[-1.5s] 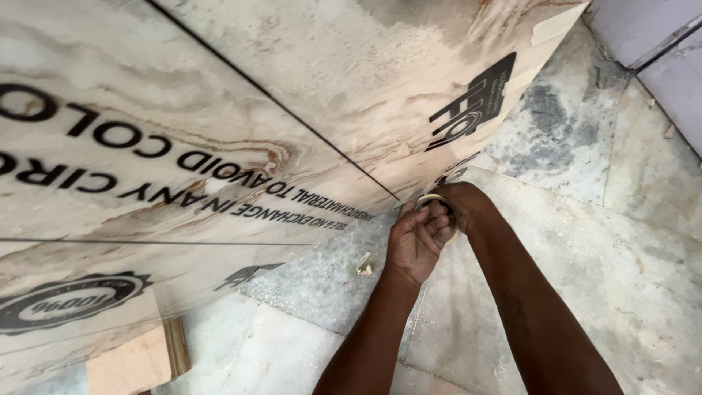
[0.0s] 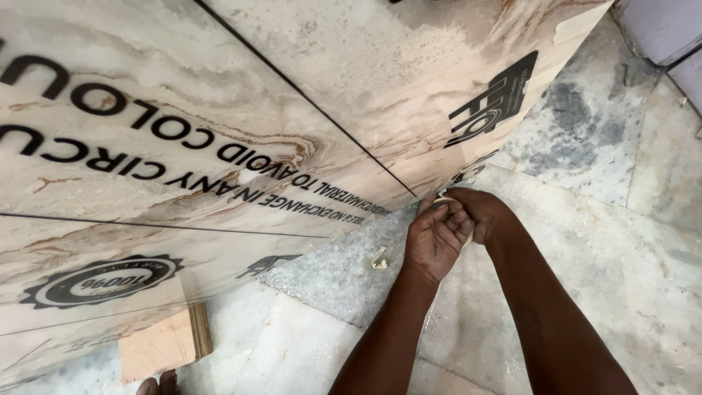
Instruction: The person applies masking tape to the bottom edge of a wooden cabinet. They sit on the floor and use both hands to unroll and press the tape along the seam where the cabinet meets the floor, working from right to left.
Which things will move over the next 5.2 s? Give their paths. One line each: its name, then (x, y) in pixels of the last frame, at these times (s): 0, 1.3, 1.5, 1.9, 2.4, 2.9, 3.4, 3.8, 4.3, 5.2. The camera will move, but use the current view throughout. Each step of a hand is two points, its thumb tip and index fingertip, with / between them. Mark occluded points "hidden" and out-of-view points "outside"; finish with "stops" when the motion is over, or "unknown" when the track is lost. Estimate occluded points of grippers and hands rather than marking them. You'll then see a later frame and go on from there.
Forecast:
roll of masking tape: (446, 208) (464, 236) (467, 239) (464, 237) (430, 297) outside outside outside outside (247, 382)
left hand: (443, 207)/(443, 194) (446, 203)/(441, 202) (447, 204)/(444, 209) (444, 199)/(445, 195) (414, 292)/(399, 264) outside/(394, 388) outside outside outside (224, 354)/(217, 353)
right hand: (447, 191)/(447, 201) (482, 217)/(469, 212) (485, 217)/(474, 213) (484, 217)/(473, 213) (440, 292)/(423, 259) outside/(415, 347) outside outside outside (251, 326)/(243, 335)

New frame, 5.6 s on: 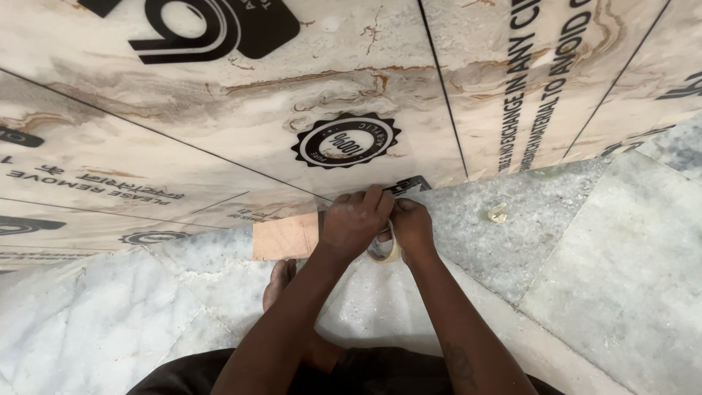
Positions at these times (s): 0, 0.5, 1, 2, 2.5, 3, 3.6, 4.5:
roll of masking tape: (383, 242) (380, 240) (381, 239) (395, 244) (395, 233) (391, 223) (398, 224) (378, 245)
left hand: (381, 210)/(381, 202) (373, 215)/(348, 211) (376, 197)/(364, 207) (385, 191)/(364, 208) (374, 202)/(385, 198) (371, 200)/(376, 203) (378, 203)/(378, 203) (373, 216)/(372, 218)
right hand: (389, 205)/(380, 213) (385, 205)/(378, 212) (382, 203)/(376, 210) (385, 206)/(388, 218) (390, 200)/(390, 207) (390, 196)/(388, 208) (406, 195)/(401, 201) (372, 234)/(370, 205)

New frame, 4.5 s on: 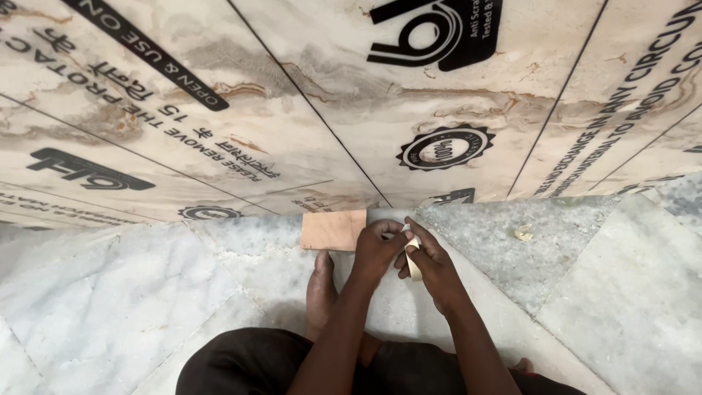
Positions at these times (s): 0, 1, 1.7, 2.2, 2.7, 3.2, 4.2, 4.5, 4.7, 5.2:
roll of masking tape: (414, 259) (393, 252) (396, 253) (387, 263) (392, 261) (394, 255) (395, 256) (397, 251) (399, 243) (400, 236)
left hand: (410, 232)/(407, 234) (385, 213)/(379, 215) (389, 213)/(367, 232) (389, 211)/(363, 227) (392, 215)/(371, 231) (390, 215)/(372, 226) (386, 216)/(374, 228) (384, 217)/(392, 227) (381, 219)/(387, 224) (394, 222)/(397, 219)
right hand: (409, 248)/(406, 221) (388, 220)/(384, 227) (390, 221)/(384, 227) (388, 233)/(382, 237) (390, 225)/(384, 240) (394, 218)/(386, 228) (390, 218)/(385, 233) (394, 220)/(390, 230) (395, 220)/(391, 230) (404, 214)/(402, 221)

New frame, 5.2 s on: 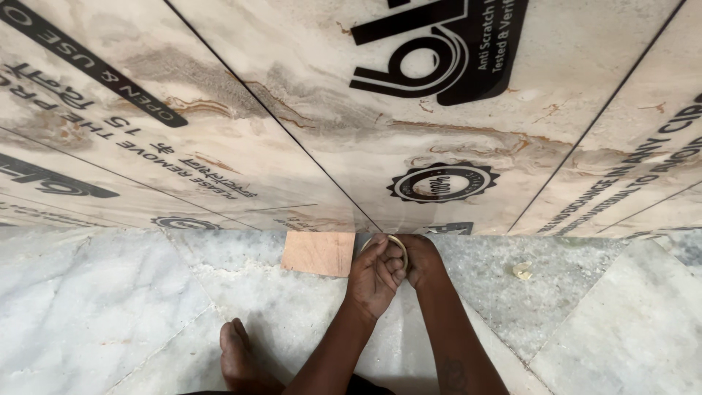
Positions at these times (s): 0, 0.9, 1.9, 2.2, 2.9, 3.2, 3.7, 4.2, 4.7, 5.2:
roll of masking tape: (387, 256) (421, 267) (355, 291) (356, 283) (352, 277) (353, 276) (353, 288) (360, 278) (358, 278) (360, 248)
left hand: (381, 241)/(384, 239) (391, 230)/(392, 234) (349, 250)/(349, 244) (346, 247)/(347, 240) (345, 234)/(326, 243) (344, 230)/(324, 245) (347, 229)/(323, 244) (349, 230)/(327, 244) (350, 246)/(355, 238) (359, 239)/(359, 222)
right hand: (394, 233)/(391, 241) (444, 250)/(436, 243) (357, 254)/(353, 266) (357, 247)/(351, 258) (348, 235)/(346, 252) (349, 233)/(348, 252) (351, 251)/(350, 262) (356, 242)/(355, 256) (358, 242)/(357, 249) (365, 229)/(362, 236)

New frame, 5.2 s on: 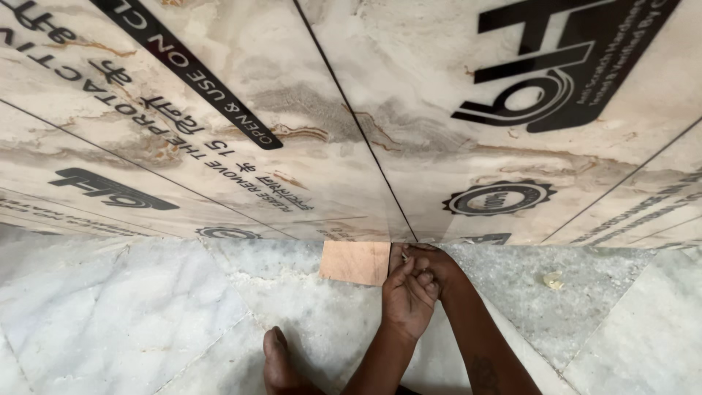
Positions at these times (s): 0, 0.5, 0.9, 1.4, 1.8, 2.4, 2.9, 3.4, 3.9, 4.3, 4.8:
roll of masking tape: (410, 268) (410, 264) (427, 281) (449, 301) (452, 311) (467, 394) (379, 348) (343, 313) stops
plywood block: (355, 262) (355, 262) (355, 262) (355, 262) (355, 262) (355, 262) (355, 262) (341, 287) (342, 266) (337, 262) (369, 249)
left hand: (410, 259)/(408, 240) (412, 256)/(408, 239) (414, 253)/(410, 245) (409, 258)/(406, 256) (404, 256)/(404, 267) (381, 312)/(381, 304) (357, 313)/(347, 305) (344, 285)/(318, 254) (351, 286)/(325, 247) (356, 283)/(326, 246) (382, 267)/(351, 236)
right hand: (407, 246)/(403, 253) (406, 244)/(418, 257) (413, 247)/(418, 253) (455, 270)/(446, 271) (463, 282)/(454, 282) (469, 353)/(472, 344) (415, 319)/(411, 304) (550, 236)/(495, 218) (515, 231)/(471, 218) (506, 229)/(477, 212) (496, 220)/(466, 208)

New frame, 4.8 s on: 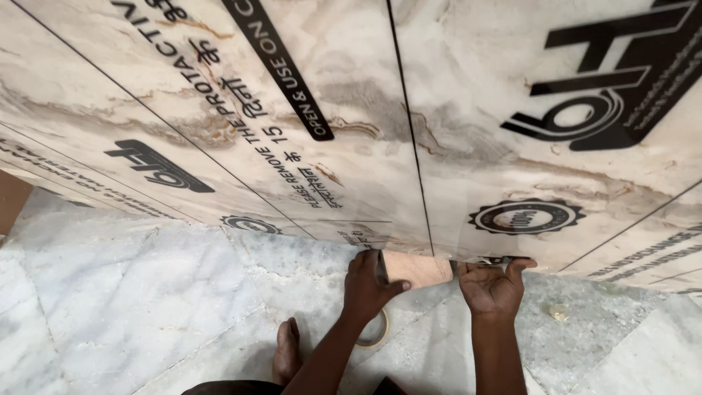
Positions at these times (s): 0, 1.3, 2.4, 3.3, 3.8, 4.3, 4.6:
roll of masking tape: (370, 327) (370, 327) (370, 327) (380, 344) (380, 325) (376, 323) (366, 321)
plywood block: (416, 270) (414, 275) (433, 296) stops
left hand: (408, 286)/(378, 250) (390, 266)/(377, 267) (385, 313)/(372, 289) (372, 319)/(368, 316) (381, 288)/(373, 290) (377, 286)/(372, 282) (369, 282)/(374, 275)
right hand: (536, 255)/(502, 238) (515, 258)/(515, 255) (523, 267)/(483, 244) (366, 377)/(386, 353) (383, 338)/(381, 324) (376, 320)/(384, 305) (375, 290)/(365, 290)

